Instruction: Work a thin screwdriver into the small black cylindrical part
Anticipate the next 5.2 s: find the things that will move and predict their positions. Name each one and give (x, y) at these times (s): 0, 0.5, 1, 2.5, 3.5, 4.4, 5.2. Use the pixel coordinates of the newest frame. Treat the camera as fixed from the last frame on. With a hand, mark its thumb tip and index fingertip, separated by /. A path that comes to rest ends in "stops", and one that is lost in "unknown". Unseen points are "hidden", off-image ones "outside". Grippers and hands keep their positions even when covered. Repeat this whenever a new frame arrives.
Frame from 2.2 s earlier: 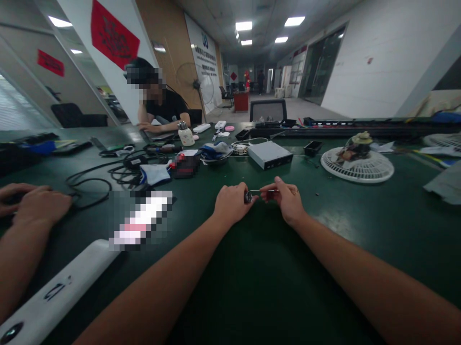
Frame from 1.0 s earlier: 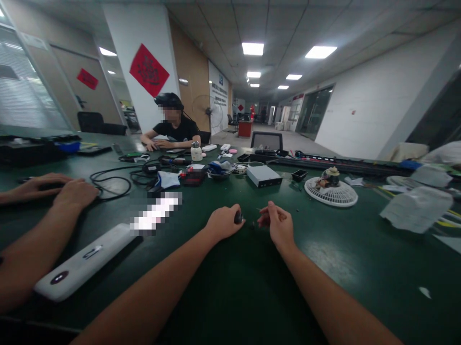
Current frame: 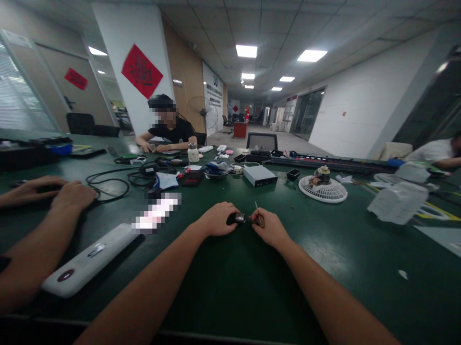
left hand: (236, 225)/(240, 217) (232, 219)/(236, 218) stops
right hand: (256, 226)/(252, 221) (254, 221)/(257, 217) (252, 223)/(255, 220) (263, 202)/(252, 213) (257, 206)/(250, 216) stops

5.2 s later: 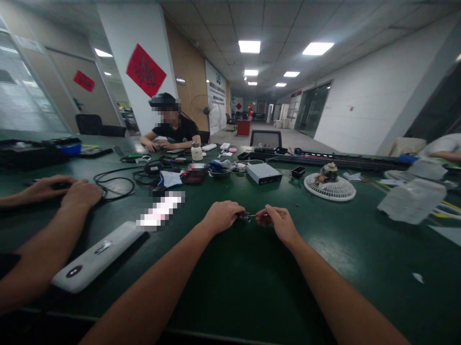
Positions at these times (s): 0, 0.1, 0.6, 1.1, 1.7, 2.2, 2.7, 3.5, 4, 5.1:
thin screwdriver: (260, 215) (260, 215) (261, 216) (261, 215) (260, 212) (262, 213) (270, 210) (270, 207) (272, 206) (258, 214)
left hand: (236, 215)/(244, 213) (237, 215)/(244, 213) (237, 215)/(245, 213) (236, 214)/(244, 212) (236, 215)/(243, 212) (237, 215)/(244, 212) (235, 211)/(243, 208) (249, 224)/(249, 217) (251, 225)/(252, 216) (242, 219)/(241, 212)
right hand: (264, 204)/(256, 216) (265, 204)/(256, 216) (264, 204)/(257, 217) (262, 206)/(256, 217) (262, 203)/(254, 213) (263, 203)/(257, 214) (260, 219)/(263, 217) (260, 219)/(265, 213) (256, 218)/(266, 213) (263, 204)/(257, 213)

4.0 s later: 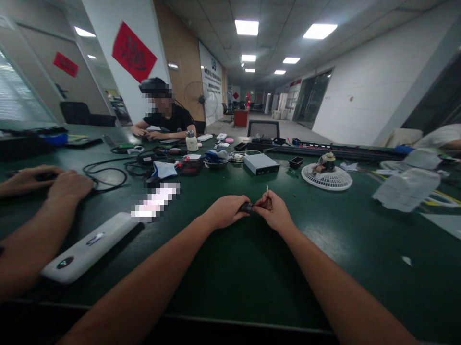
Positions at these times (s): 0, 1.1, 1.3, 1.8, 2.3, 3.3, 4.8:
small black cylindrical part: (246, 208) (237, 207) (237, 207) (237, 206) (238, 204) (239, 206) (234, 201)
thin screwdriver: (269, 196) (254, 204) (254, 207) (254, 206) (258, 204) stops
left hand: (247, 215)/(248, 206) (238, 209)/(237, 203) (238, 210)/(238, 203) (238, 209)/(238, 203) (238, 209)/(239, 202) (240, 210)/(242, 203) (233, 206)/(237, 199)
right hand: (252, 208)/(262, 203) (259, 193)/(253, 203) (256, 196)/(250, 207) (253, 198)/(249, 208) (255, 195)/(252, 206) (254, 196)/(251, 208) (252, 225)/(254, 215)

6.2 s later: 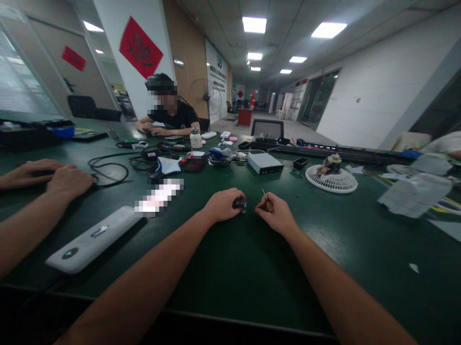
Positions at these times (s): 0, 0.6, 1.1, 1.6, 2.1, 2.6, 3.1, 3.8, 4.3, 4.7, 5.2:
left hand: (240, 208)/(244, 201) (245, 212)/(247, 206) (247, 215)/(249, 208) (246, 213)/(251, 207) (241, 207)/(243, 199) (243, 209)/(245, 203) (242, 207)/(244, 199) (244, 210)/(247, 203) (249, 214)/(251, 208) stops
right hand: (258, 210)/(262, 206) (251, 215)/(256, 210) (256, 210)/(261, 205) (254, 206)/(258, 204) (269, 191)/(255, 206) (265, 192)/(255, 205) (263, 193)/(259, 199) (254, 211)/(254, 208) stops

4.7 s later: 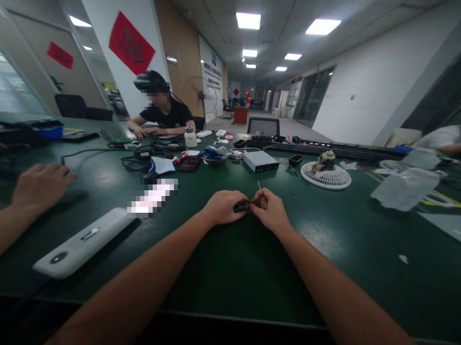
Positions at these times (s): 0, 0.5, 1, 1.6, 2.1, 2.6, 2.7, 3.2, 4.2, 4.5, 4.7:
thin screwdriver: (261, 195) (259, 197) (262, 196) (258, 200) (255, 202) (256, 202) (258, 202) (256, 203) (267, 193) (255, 198) (254, 199)
right hand: (251, 205)/(254, 203) (252, 207)/(254, 204) (254, 195)/(252, 196) (263, 186)/(253, 201) (259, 188)/(252, 202) (257, 189)/(252, 204) (257, 189)/(253, 203) (257, 189)/(252, 203) (264, 187)/(259, 193) (246, 210)/(250, 204) (246, 214)/(251, 206)

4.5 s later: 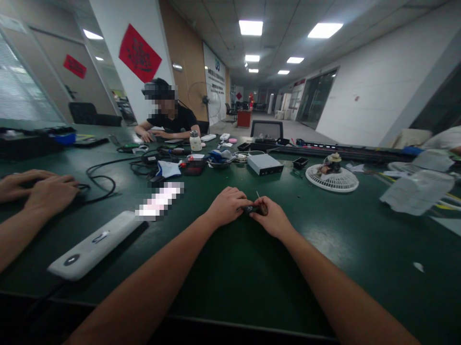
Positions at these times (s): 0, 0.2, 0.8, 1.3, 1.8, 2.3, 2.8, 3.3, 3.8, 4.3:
thin screwdriver: (260, 201) (260, 202) (267, 197) (269, 194) (265, 198) (265, 197) (263, 201) (261, 204) stops
left hand: (243, 209)/(252, 205) (245, 212)/(254, 206) (245, 211)/(251, 203) (250, 214)/(252, 205) (251, 214)/(251, 205) (249, 213)/(251, 204) (245, 208)/(246, 201) stops
right hand: (251, 214)/(255, 208) (251, 217)/(256, 209) (257, 210)/(264, 202) (255, 207)/(267, 199) (254, 211)/(263, 205) (255, 205)/(262, 203) (269, 191)/(258, 202) (265, 193)/(256, 205) (264, 193)/(257, 207) (261, 196)/(256, 209)

